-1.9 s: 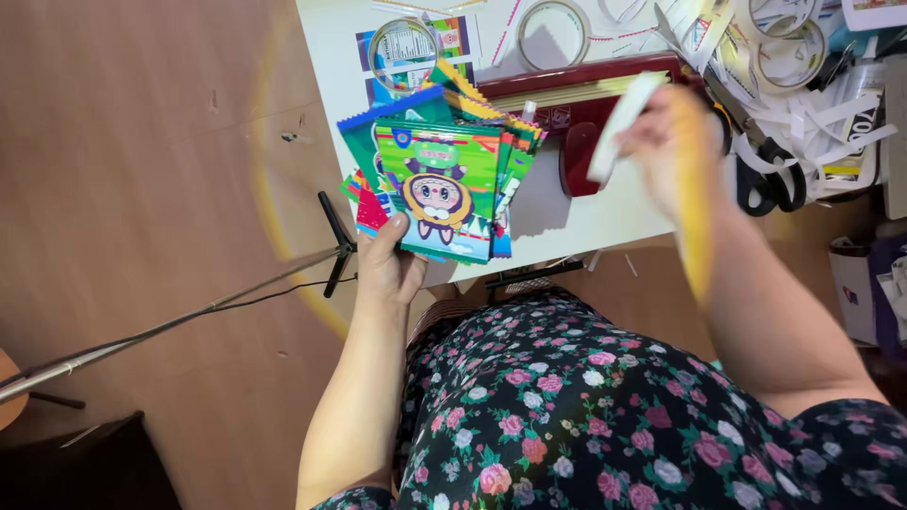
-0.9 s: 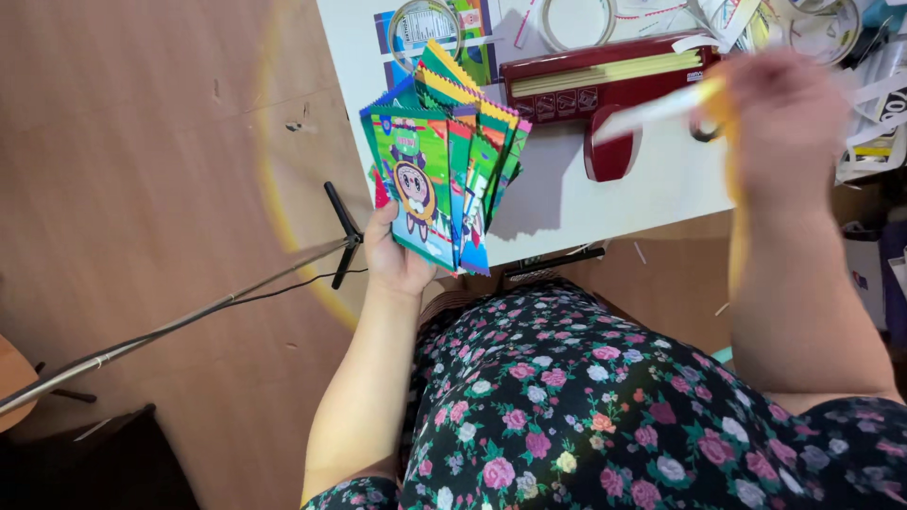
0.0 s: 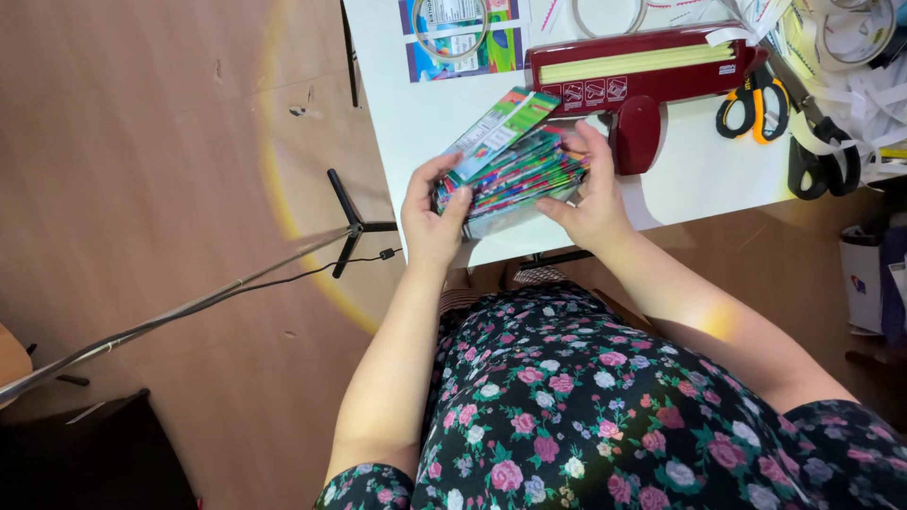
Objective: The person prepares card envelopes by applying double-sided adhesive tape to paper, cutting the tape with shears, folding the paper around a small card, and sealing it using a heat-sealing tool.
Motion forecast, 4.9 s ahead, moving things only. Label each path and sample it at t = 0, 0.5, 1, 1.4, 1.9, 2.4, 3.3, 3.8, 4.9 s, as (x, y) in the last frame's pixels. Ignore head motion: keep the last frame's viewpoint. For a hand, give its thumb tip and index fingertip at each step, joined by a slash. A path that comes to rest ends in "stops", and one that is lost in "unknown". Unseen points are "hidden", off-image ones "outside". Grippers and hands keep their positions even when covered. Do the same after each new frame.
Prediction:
stack of colorful card envelopes: (510, 167) (510, 169) (509, 177) (497, 190) (499, 195) (512, 181) (503, 181) (586, 207) (581, 205)
left hand: (467, 189)/(450, 157) (482, 212)/(414, 139) (505, 227)/(428, 145) (475, 217)/(434, 157) (481, 230)/(419, 153) (480, 257)/(443, 148) (514, 219)/(456, 157) (565, 230)/(538, 169) (555, 219)/(540, 179)
right hand: (539, 203)/(589, 124) (549, 191)/(579, 146) (574, 172)/(577, 113) (526, 246)/(550, 144) (518, 218)/(555, 152) (554, 187)/(530, 181) (519, 220)/(540, 152) (577, 161)/(537, 166) (609, 176)/(579, 175)

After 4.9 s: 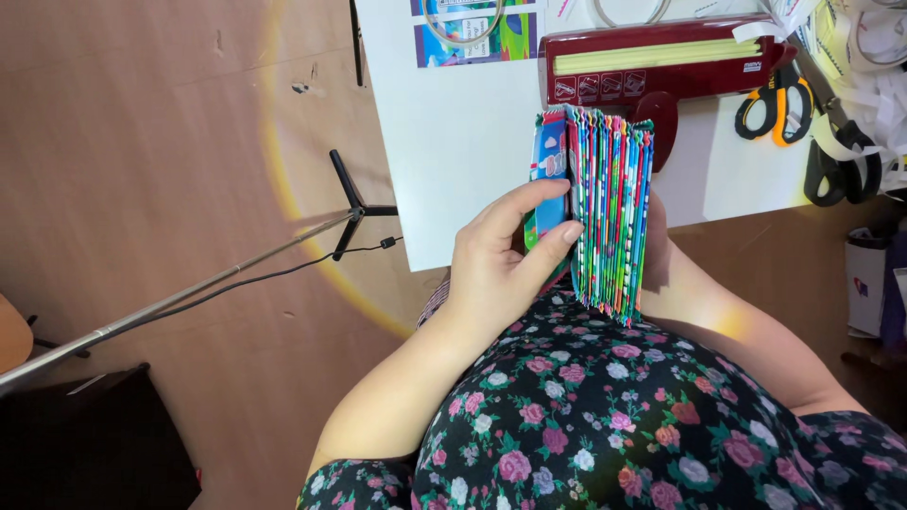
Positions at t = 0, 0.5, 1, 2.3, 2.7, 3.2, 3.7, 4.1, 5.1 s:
stack of colorful card envelopes: (598, 210) (598, 206) (613, 206) (610, 198) (588, 182) (577, 182) (566, 174) (562, 171) (568, 181)
left hand: (575, 231)/(562, 189) (582, 235)/(559, 182) (578, 231)/(569, 177) (548, 207)/(573, 182) (551, 197)/(537, 211) (543, 197)/(553, 185) (520, 191)/(537, 170) (516, 183)/(516, 189) (523, 196)/(542, 166)
right hand: (626, 177)/(595, 175) (633, 181)/(602, 179) (624, 165)/(583, 164) (639, 182)/(595, 176) (646, 173)/(608, 157) (656, 163)/(594, 152) (644, 168)/(591, 154) (634, 165)/(573, 151) (672, 162)/(604, 135)

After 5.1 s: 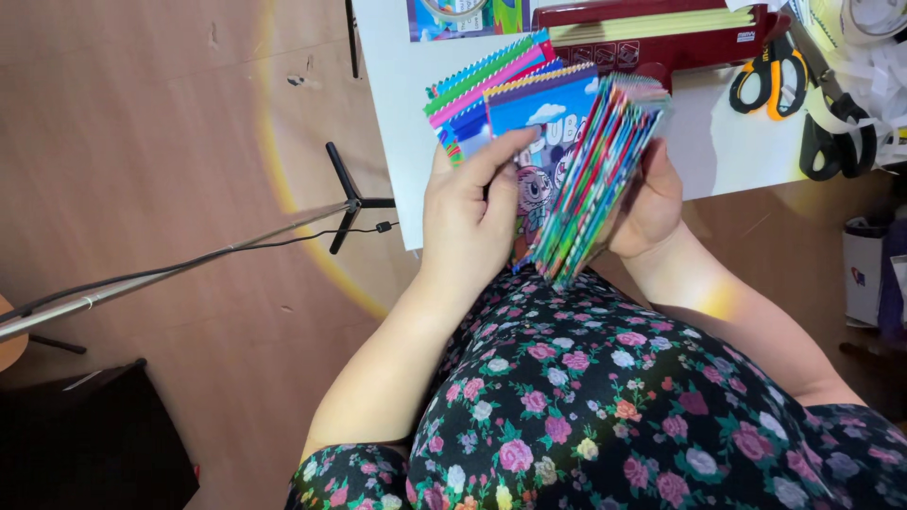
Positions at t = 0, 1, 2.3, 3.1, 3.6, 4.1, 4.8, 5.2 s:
stack of colorful card envelopes: (553, 153) (559, 139) (547, 133) (543, 128) (533, 126) (540, 122) stops
left hand: (506, 167)/(525, 134) (540, 171)/(541, 144) (511, 151)/(515, 134) (474, 136)/(481, 149) (487, 144)/(461, 95) (480, 146)/(495, 154) (483, 144)/(485, 157) (515, 161)/(519, 141)
right hand: (657, 133)/(589, 108) (627, 145)/(577, 122) (610, 141)/(571, 109) (608, 134)/(571, 101) (613, 139)/(552, 106) (623, 128)/(571, 101) (621, 125)/(568, 102) (631, 123)/(574, 103)

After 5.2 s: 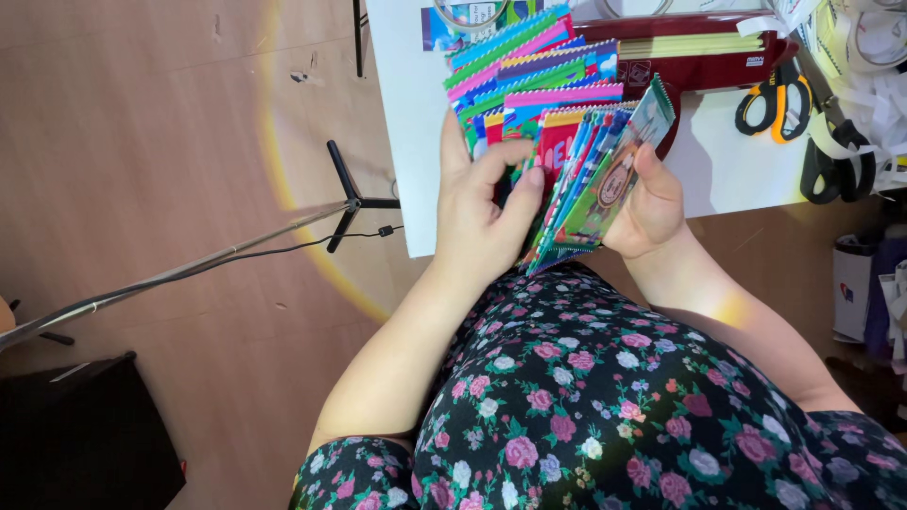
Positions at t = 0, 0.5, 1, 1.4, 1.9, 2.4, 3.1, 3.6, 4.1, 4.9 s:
left hand: (531, 170)/(536, 151) (508, 153)/(511, 175) (524, 158)/(536, 151) (520, 164)/(533, 149) (525, 157)/(521, 166) (500, 157)/(499, 119) (534, 164)/(534, 161) (539, 172)/(533, 149) (496, 150)/(480, 103) (529, 155)/(460, 92)
right hand: (645, 137)/(590, 115) (639, 142)/(593, 112) (639, 145)/(588, 113) (637, 149)/(573, 123) (629, 151)/(577, 112) (633, 152)/(576, 115) (637, 149)/(584, 114) (636, 151)/(584, 112) (630, 151)/(583, 111) (621, 152)/(594, 113)

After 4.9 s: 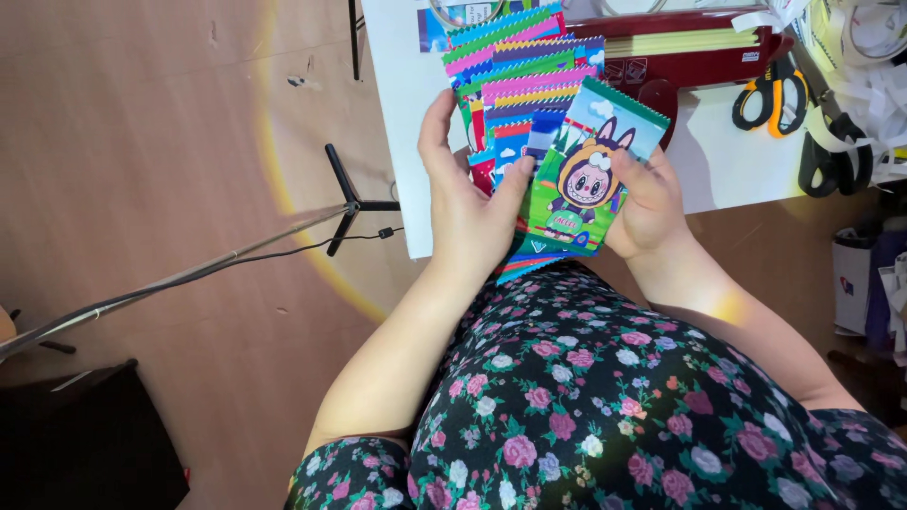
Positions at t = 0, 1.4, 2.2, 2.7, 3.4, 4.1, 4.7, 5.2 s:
stack of colorful card envelopes: (556, 139) (442, 142) outside outside outside outside hidden hidden
printed paper wrapper: (445, 24) (445, 24) (458, 117) (464, 114) (469, 191) (523, 139) (517, 138) (526, 131)
thin roll of double-sided tape: (466, 10) (466, 10) (462, 135) outside (668, 38) outside outside outside
left hand: (524, 160)/(455, 99) (447, 177)/(415, 154) outside outside (446, 151)/(461, 138) (557, 196)/(528, 167) (555, 196)/(546, 180) (551, 189)/(571, 172)
right hand: (616, 156)/(589, 117) (502, 147)/(498, 95) (473, 164)/(460, 152) (590, 27)/(585, 10) (637, 101)/(644, 86) (684, 23)/outside outside (676, 31)/(679, 7)

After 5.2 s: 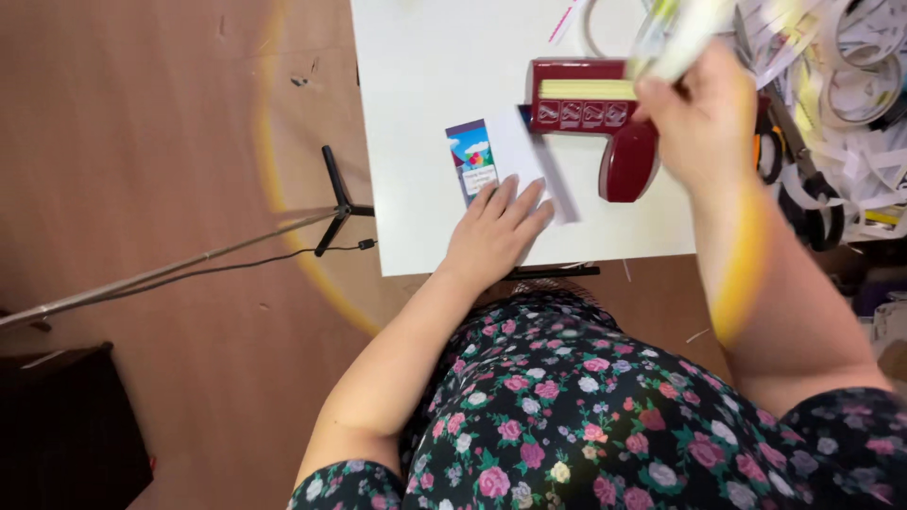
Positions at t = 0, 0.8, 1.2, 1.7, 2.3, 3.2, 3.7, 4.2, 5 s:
printed paper wrapper: (503, 163) (509, 184) (503, 200) (477, 199) (477, 199) (479, 212) (476, 210) (481, 208) (488, 201)
white tape roll with yellow-labeled core: (680, 31) (602, 183) (590, 184) (555, 201) (582, 179) (546, 214) (550, 215) (599, 188) (596, 199)
left hand: (526, 221)/(546, 205) (531, 252)/(530, 218) (523, 282)/(501, 254) (536, 254)/(514, 199) (500, 257)/(492, 251) (471, 272)/(470, 251) (490, 276)/(474, 251) (488, 279)/(471, 255) (520, 274)/(535, 242)
right hand: (647, 80)/(649, 58) (607, 223)/(596, 217) (606, 214)/(586, 215) (590, 217)/(573, 223) (540, 220)/(545, 204) (516, 262)/(520, 253) (516, 266)/(524, 255) (562, 234)/(569, 231) (569, 229)/(567, 227)

